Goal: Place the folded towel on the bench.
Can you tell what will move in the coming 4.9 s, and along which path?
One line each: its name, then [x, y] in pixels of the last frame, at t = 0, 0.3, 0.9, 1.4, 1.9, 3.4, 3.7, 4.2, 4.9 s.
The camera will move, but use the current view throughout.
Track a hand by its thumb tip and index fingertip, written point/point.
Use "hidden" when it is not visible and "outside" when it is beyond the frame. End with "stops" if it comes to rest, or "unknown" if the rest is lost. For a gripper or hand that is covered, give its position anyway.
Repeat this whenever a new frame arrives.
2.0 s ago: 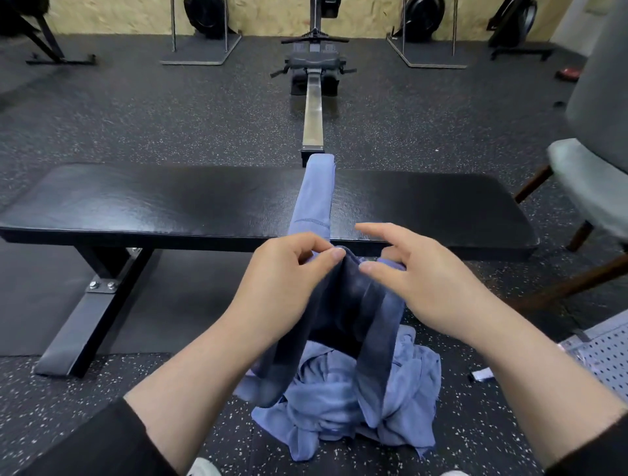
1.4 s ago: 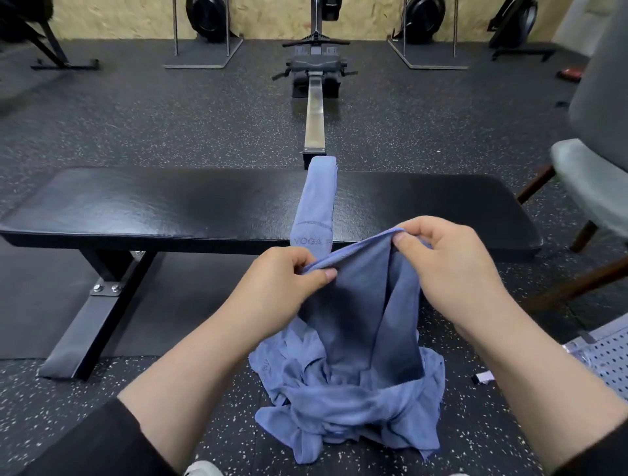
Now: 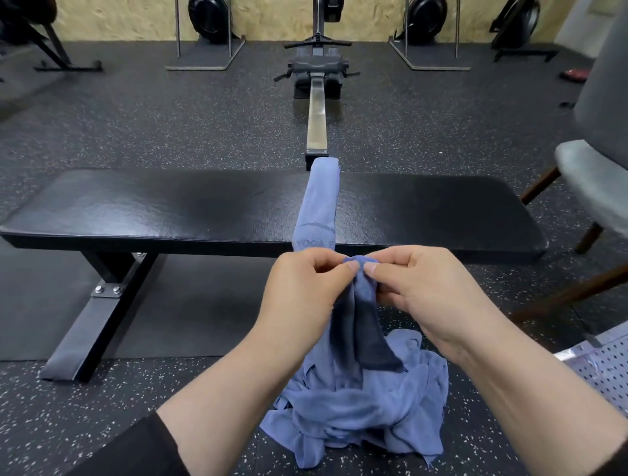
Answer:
blue towel: [355, 319] [353, 330] [369, 328] [358, 335] [372, 311] [361, 312] [355, 321] [325, 323] [378, 361]
left hand: [355, 262]/[360, 272] [361, 270]/[378, 271] [369, 281]/[362, 284] [360, 292]/[357, 309] [279, 285]/[287, 292] [234, 253]/[240, 264] [239, 242]/[234, 267] [314, 236]/[316, 253] [378, 336]/[371, 315]
right hand: [367, 267]/[355, 267] [373, 262]/[356, 268] [372, 263]/[360, 262] [403, 247]/[395, 256] [441, 228]/[431, 237] [495, 251]/[482, 254] [497, 251]/[481, 253] [454, 293]/[442, 298] [381, 266]/[379, 281]

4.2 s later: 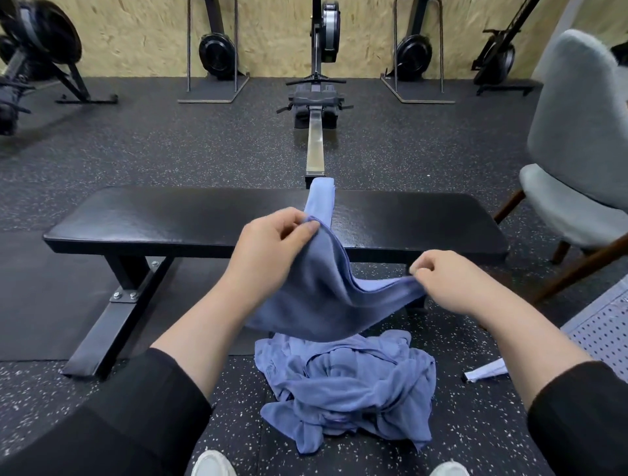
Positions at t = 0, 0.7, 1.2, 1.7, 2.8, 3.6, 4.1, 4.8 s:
blue towel: [322, 292] [360, 312] [352, 283] [343, 290] [341, 290] [347, 282] [345, 296] [354, 287]
left hand: [313, 223]/[315, 235] [359, 294]/[355, 283] [276, 259]/[259, 274] [251, 243]/[252, 257] [340, 246]/[338, 257] [328, 249]/[337, 236] [327, 274]/[326, 262] [324, 273]/[305, 287]
right hand: [419, 274]/[412, 278] [359, 242]/[359, 256] [431, 228]/[433, 245] [441, 240]/[433, 250] [355, 251]/[338, 262] [365, 256]/[345, 256] [365, 252]/[350, 253] [384, 246]/[369, 251]

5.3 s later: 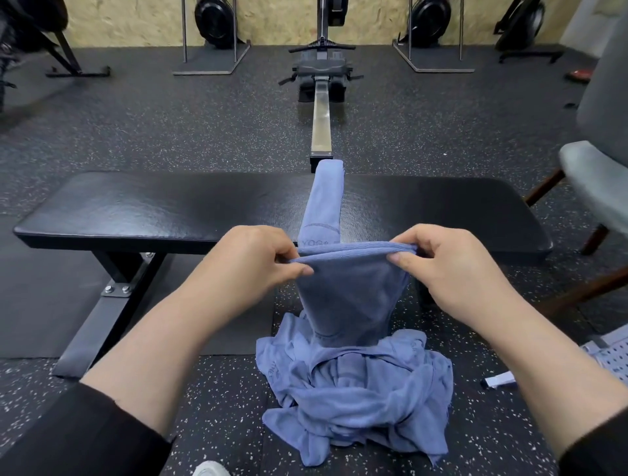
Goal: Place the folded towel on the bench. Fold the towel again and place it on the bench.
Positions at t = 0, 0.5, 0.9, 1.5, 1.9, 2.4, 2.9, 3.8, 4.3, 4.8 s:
blue towel: [351, 292] [348, 298] [344, 309] [361, 278] [359, 281] [334, 280] [354, 268] [394, 211] [391, 217] [393, 210]
left hand: [311, 269]/[292, 270] [298, 254]/[308, 248] [319, 245]/[298, 261] [354, 245]/[369, 242] [361, 248]/[342, 214] [345, 203]/[333, 197] [344, 154]/[351, 155] [390, 157]/[385, 156] [376, 174]/[369, 168] [389, 203]/[381, 206]
right hand: [390, 254]/[388, 253] [400, 236]/[391, 237] [384, 243]/[380, 246] [373, 245]/[354, 240] [380, 239]/[370, 227] [347, 256]/[336, 248] [341, 294]/[338, 287] [405, 267]/[398, 262] [402, 253]/[401, 254] [409, 240]/[412, 249]

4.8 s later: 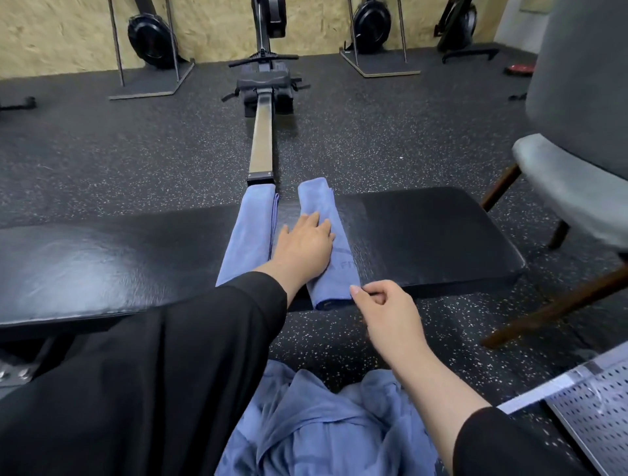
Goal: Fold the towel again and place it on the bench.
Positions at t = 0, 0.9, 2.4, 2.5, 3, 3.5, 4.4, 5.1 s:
blue towel: hidden [305, 442] outside outside outside [254, 469] outside [244, 461]
left hand: [329, 234]/[322, 237] [269, 469]/[261, 458] [194, 389]/[167, 451] [116, 367]/[140, 400] [235, 409]/[244, 410] [169, 318]/[181, 360] [237, 380]/[201, 406] [196, 374]/[194, 413]
right hand: [353, 285]/[360, 293] [349, 446]/[331, 429] [267, 466]/outside [283, 466]/outside [272, 353]/[271, 377] [258, 370]/[308, 375] [226, 414]/[197, 406] [312, 341]/[308, 365]

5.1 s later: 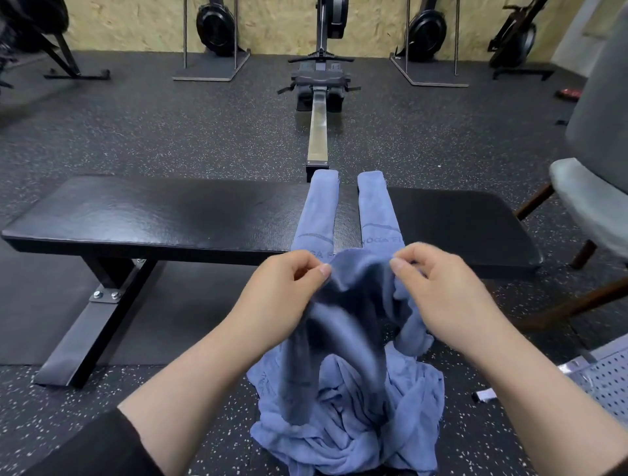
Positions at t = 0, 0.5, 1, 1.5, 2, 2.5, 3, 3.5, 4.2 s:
blue towel: [348, 319] [336, 364] [349, 314] [339, 360] [355, 330] [347, 352] [333, 327] [340, 339] [359, 327]
left hand: [326, 265]/[322, 287] [359, 271]/[344, 287] [329, 264]/[323, 284] [357, 277]/[337, 292] [339, 272]/[332, 292] [328, 273]/[309, 295] [296, 236]/[286, 273] [319, 250]/[316, 278] [342, 285]/[372, 282]
right hand: [394, 260]/[391, 273] [352, 277]/[349, 289] [382, 265]/[382, 273] [355, 278]/[353, 289] [362, 287]/[361, 263] [363, 276]/[361, 285] [379, 274]/[377, 269] [368, 277]/[362, 271] [379, 274]/[370, 264]

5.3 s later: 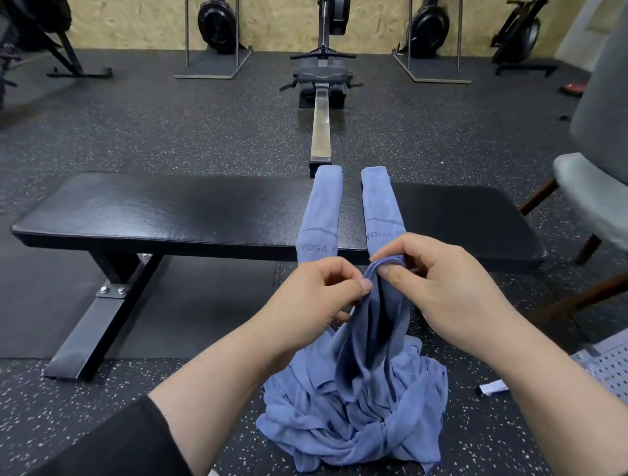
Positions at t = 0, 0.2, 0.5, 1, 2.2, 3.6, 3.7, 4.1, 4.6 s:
blue towel: [371, 329] [368, 324] [356, 334] [371, 306] [368, 320] [336, 357] [353, 361] [394, 336] [346, 315]
left hand: [368, 283]/[365, 294] [365, 270]/[361, 286] [355, 293]/[363, 290] [342, 273]/[317, 291] [260, 275]/[274, 264] [399, 266]/[376, 266] [393, 256]/[372, 259] [369, 343]/[350, 333] [243, 272]/[227, 290]
right hand: [379, 268]/[373, 271] [385, 258]/[380, 263] [385, 261]/[379, 268] [402, 251]/[398, 251] [487, 249]/[471, 252] [365, 302]/[356, 291] [363, 290]/[365, 299] [416, 241]/[412, 264] [470, 248]/[462, 265]

